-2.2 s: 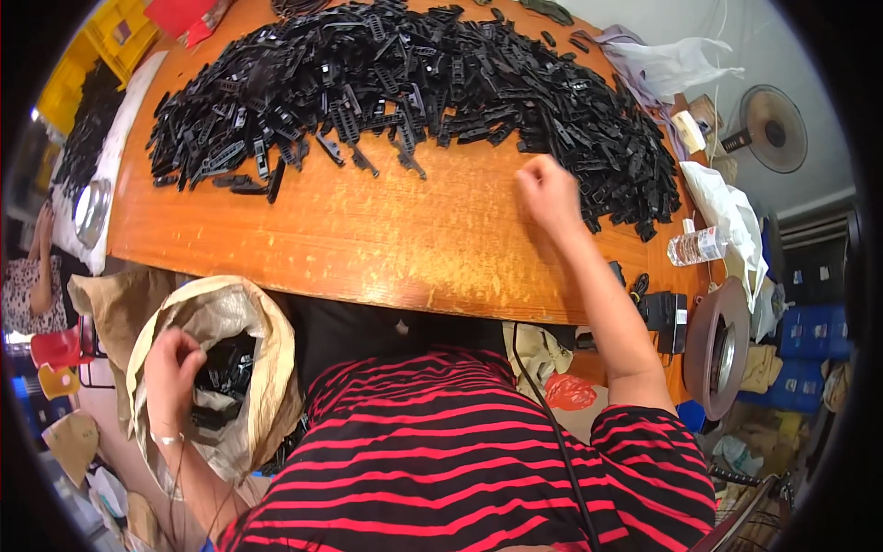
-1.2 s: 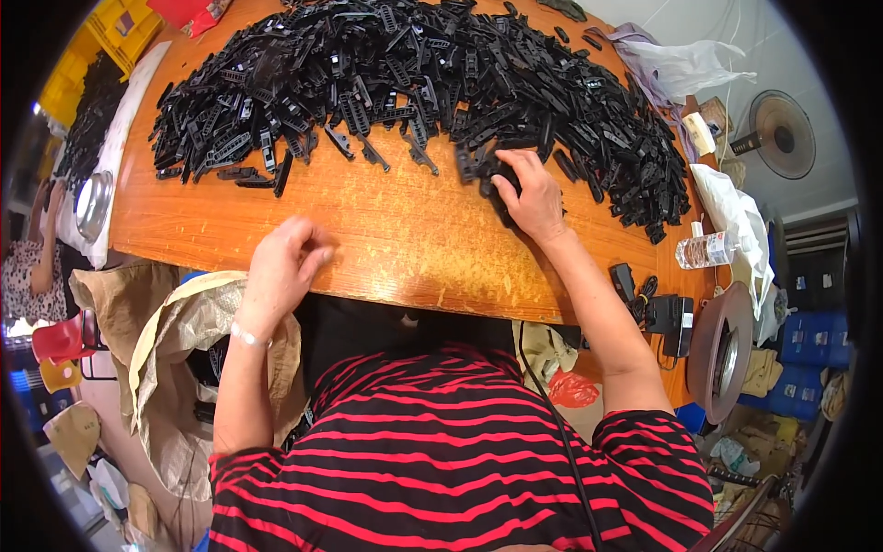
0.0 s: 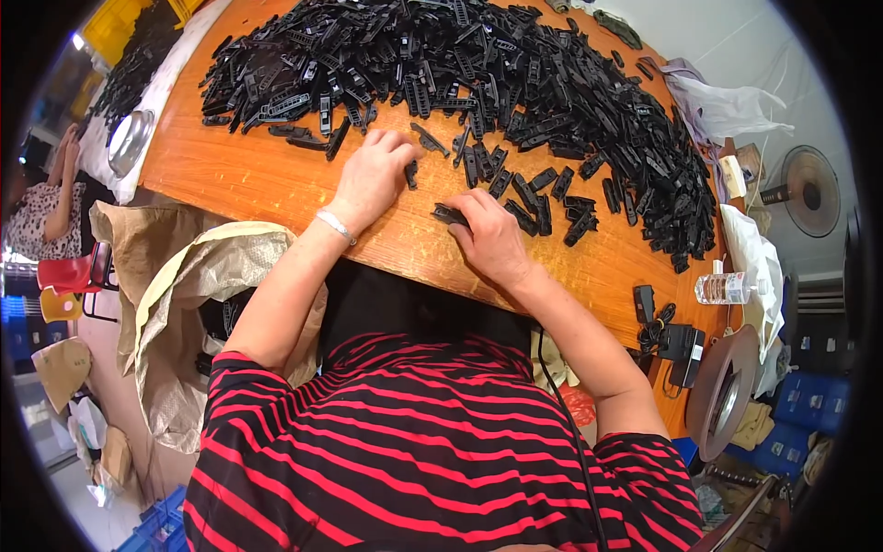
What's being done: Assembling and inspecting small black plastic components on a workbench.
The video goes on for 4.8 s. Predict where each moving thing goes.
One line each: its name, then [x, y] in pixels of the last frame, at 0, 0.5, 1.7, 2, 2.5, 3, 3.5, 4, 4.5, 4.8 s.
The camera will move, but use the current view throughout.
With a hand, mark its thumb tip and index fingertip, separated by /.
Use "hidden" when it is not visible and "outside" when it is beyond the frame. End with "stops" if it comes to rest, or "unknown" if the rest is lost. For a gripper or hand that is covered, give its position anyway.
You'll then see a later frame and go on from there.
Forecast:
black slotted plastic strip: [411, 174] [439, 191] [445, 215] [444, 217] hidden hidden hidden hidden hidden hidden
black slotted plastic strip: [429, 139] [429, 139] [429, 139] [429, 139] [429, 139] [429, 139] [430, 162] [451, 193] [454, 211] [452, 215]
black plastic base piece: hidden hidden hidden hidden [514, 212] [471, 222] [444, 214] [457, 222] [449, 220] [450, 222]
left hand: [396, 165]/[416, 152] [422, 194]/[424, 176] [439, 208]/[424, 207] [434, 209]/[415, 199] [262, 295]/[247, 283] [395, 163]/[406, 143] [431, 173]/[416, 163] [459, 201]/[451, 177] [446, 196]/[441, 196] [443, 201]/[434, 200]
right hand: [457, 223]/[453, 203] [455, 200]/[460, 177] [452, 212]/[470, 220] [450, 216]/[471, 221] [511, 225]/[521, 221] [481, 231]/[488, 228] [449, 217]/[454, 202] [469, 185]/[470, 185] [472, 206]/[473, 207] [465, 210]/[469, 214]

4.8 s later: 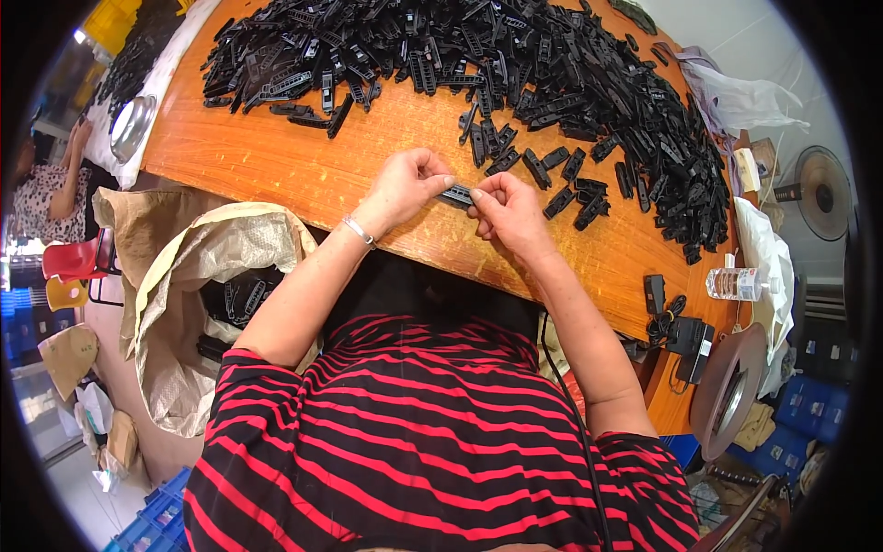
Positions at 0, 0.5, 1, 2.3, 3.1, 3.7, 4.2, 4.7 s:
black slotted plastic strip: [458, 195] [456, 198] [456, 199] [444, 212] [366, 251] hidden hidden hidden
black plastic base piece: [455, 201] [453, 204] [454, 205] [444, 216] [365, 255] hidden hidden hidden
black slotted plastic strip: hidden hidden hidden hidden hidden [466, 125] [463, 111] [446, 117]
black plastic base piece: hidden hidden hidden hidden [490, 162] [496, 165] [507, 161] [463, 156]
left hand: [449, 180]/[440, 179] [449, 183]/[437, 180] [448, 185]/[435, 183] [448, 222]/[446, 202] [368, 262]/[361, 239] [289, 252]/[284, 242] [466, 119]/[454, 111] [439, 123]/[434, 115]
right hand: [472, 190]/[475, 194] [466, 197]/[473, 201] [465, 197]/[478, 203] [471, 216]/[481, 201] [389, 263]/[386, 230] [507, 176]/[506, 162] [506, 180]/[515, 174] [474, 174]/[472, 171]

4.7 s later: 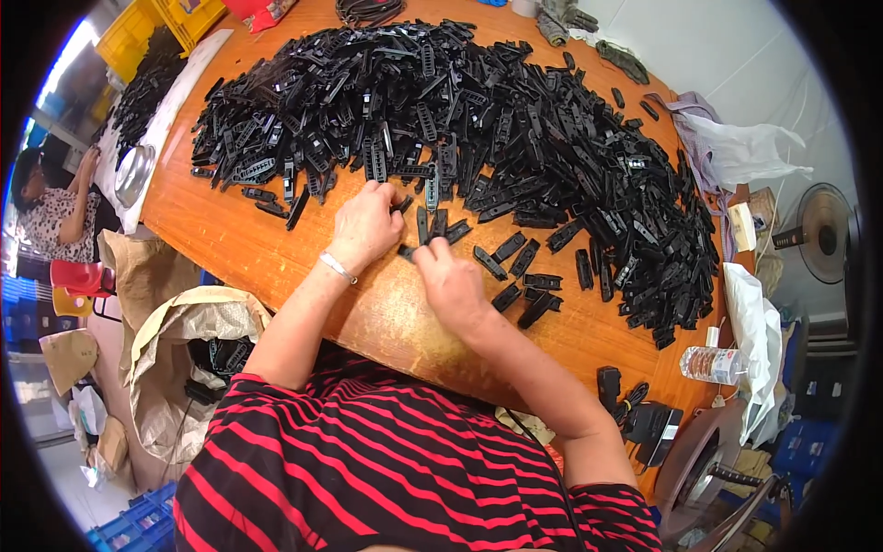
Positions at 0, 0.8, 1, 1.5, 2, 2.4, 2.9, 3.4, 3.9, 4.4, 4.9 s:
black slotted plastic strip: [402, 206] [362, 248] [359, 257] [376, 265] [379, 269] [376, 273] [370, 311] stops
black plastic base piece: [408, 253] [365, 269] [365, 269] [380, 270] [385, 273] [382, 275] hidden hidden hidden hidden hidden
black slotted plastic strip: [297, 208] [297, 208] [297, 208] [297, 208] [297, 208] [297, 208] [303, 203] [336, 234] [369, 232] [379, 253] [379, 256]
black plastic base piece: hidden [418, 218] [418, 218] [418, 218] [418, 218] [418, 218] [424, 210] [374, 255] [379, 257] stops
left hand: [395, 211]/[392, 201] [366, 238]/[361, 236] [357, 242]/[354, 232] [373, 249]/[367, 246] [375, 254]/[365, 253] [370, 259]/[359, 255] [304, 209]/[293, 204] [330, 236]/[327, 237] [368, 240]/[365, 232] [372, 236]/[367, 236] [372, 243]/[358, 239]
right hand: [424, 266]/[422, 263] [385, 260]/[388, 255] [387, 256]/[386, 256] [397, 254]/[409, 262] [396, 259]/[415, 264] [394, 270]/[415, 268] [431, 227]/[443, 214] [394, 252]/[399, 245] [388, 238]/[382, 231] [394, 248]/[402, 254] [391, 253]/[409, 255]

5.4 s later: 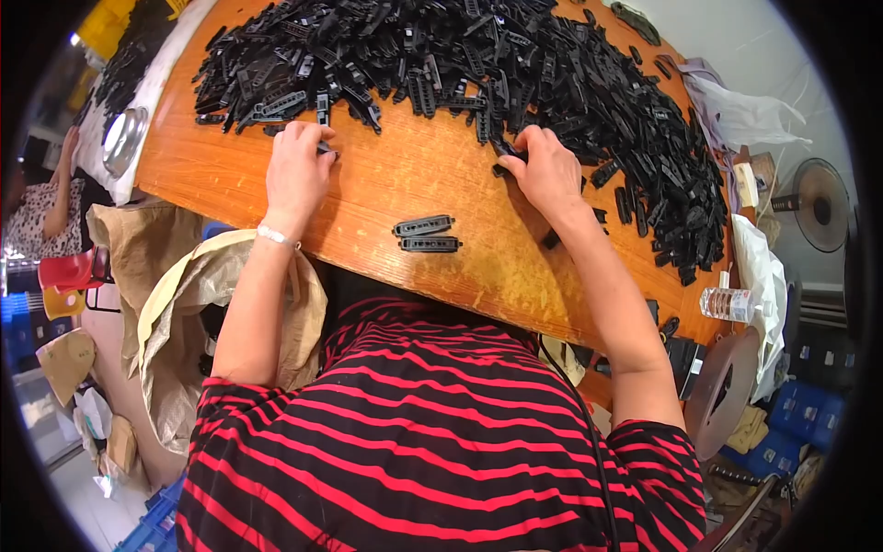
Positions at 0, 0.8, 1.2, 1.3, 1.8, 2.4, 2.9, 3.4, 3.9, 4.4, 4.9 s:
black slotted plastic strip: [324, 148] [404, 156] [428, 171] [428, 174] [423, 182] [432, 209] stops
black plastic base piece: [504, 168] [424, 183] [424, 183] [424, 183] [423, 188] hidden hidden hidden hidden hidden hidden
black plastic base piece: hidden hidden hidden hidden hidden hidden [467, 173] [441, 178] stops
black slotted plastic strip: hidden [474, 125] [474, 125] [474, 125] [474, 125] [474, 125] [475, 122] [436, 131] [474, 134] [486, 155] [480, 145]
left hand: [332, 153]/[331, 142] [404, 156]/[398, 142] [417, 152]/[413, 148] [420, 157]/[413, 156] [409, 172]/[399, 173] [431, 155]/[420, 151] [470, 132]/[453, 136] [432, 150]/[427, 156] [444, 147]/[442, 149] [481, 149]/[472, 141] [478, 143]/[474, 137]
right hand: [507, 155]/[523, 150] [415, 180]/[421, 162] [443, 172]/[450, 181] [442, 174]/[451, 182] [430, 185]/[448, 188] [489, 184]/[502, 178] [481, 182]/[490, 164] [437, 164]/[445, 143] [457, 153]/[454, 165] [501, 156]/[507, 154] [484, 164]/[486, 160]

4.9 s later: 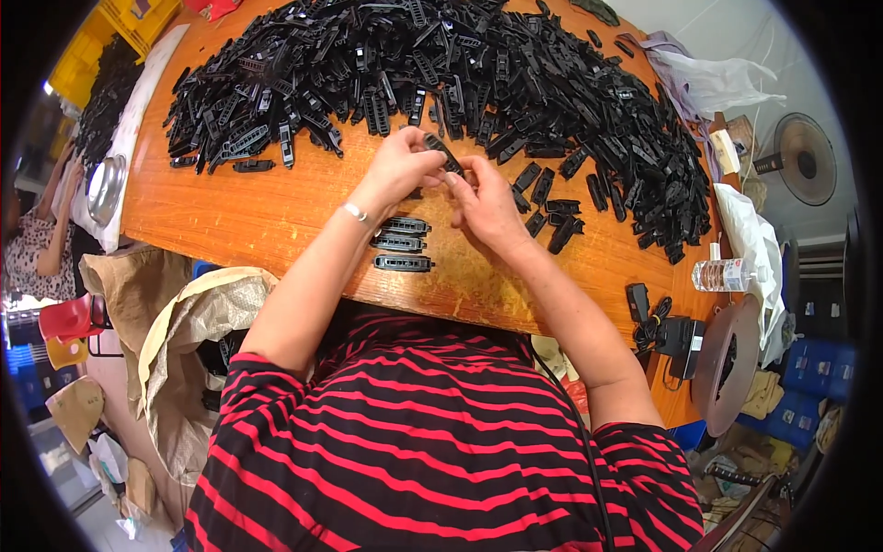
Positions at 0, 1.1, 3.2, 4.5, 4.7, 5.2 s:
black plastic base piece: [414, 192] [396, 194] hidden hidden hidden hidden
black slotted plastic strip: [443, 155] [394, 189] [408, 215] stops
black slotted plastic strip: [390, 143] [390, 143] [411, 175] [420, 204] stops
black plastic base piece: hidden hidden hidden [498, 155] [465, 169] [442, 181]
left hand: [441, 153]/[438, 147] [385, 179]/[370, 181] [404, 164]/[397, 167] [433, 125]/[443, 114] [423, 134]/[429, 123] [424, 133]/[431, 128]
right hand: [450, 173]/[452, 168] [404, 187]/[420, 189] [430, 165]/[440, 172] [511, 159]/[511, 148] [473, 174]/[482, 162] [450, 172]/[458, 170]

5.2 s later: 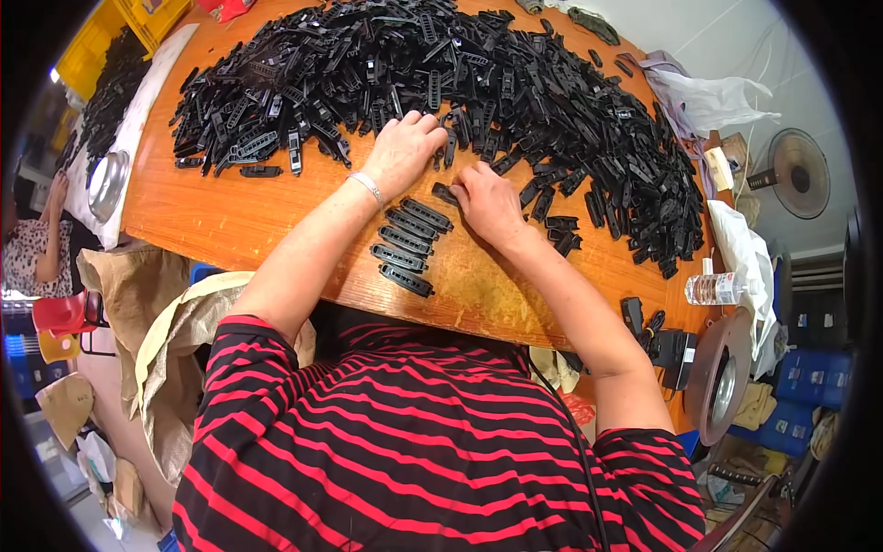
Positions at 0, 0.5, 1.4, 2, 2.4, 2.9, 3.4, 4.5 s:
black slotted plastic strip: hidden [443, 161] [454, 182] [447, 191] [449, 197] [441, 209] stops
black slotted plastic strip: hidden hidden hidden hidden hidden [441, 130] [425, 134] [442, 181]
black plastic base piece: hidden hidden hidden hidden hidden [460, 148] [436, 182] [440, 188]
left hand: [430, 147]/[437, 143] [435, 158]/[436, 155] [445, 164]/[439, 163] [439, 178]/[426, 178] [437, 183]/[425, 179] [448, 143]/[431, 141] [424, 149]/[416, 156] [431, 161]/[426, 163]
right hand: [453, 186]/[461, 185] [455, 178]/[462, 174] [470, 173]/[468, 183] [460, 187]/[468, 193] [455, 197]/[474, 200] [456, 160]/[473, 149] [443, 172]/[450, 151] [454, 181]/[460, 185]

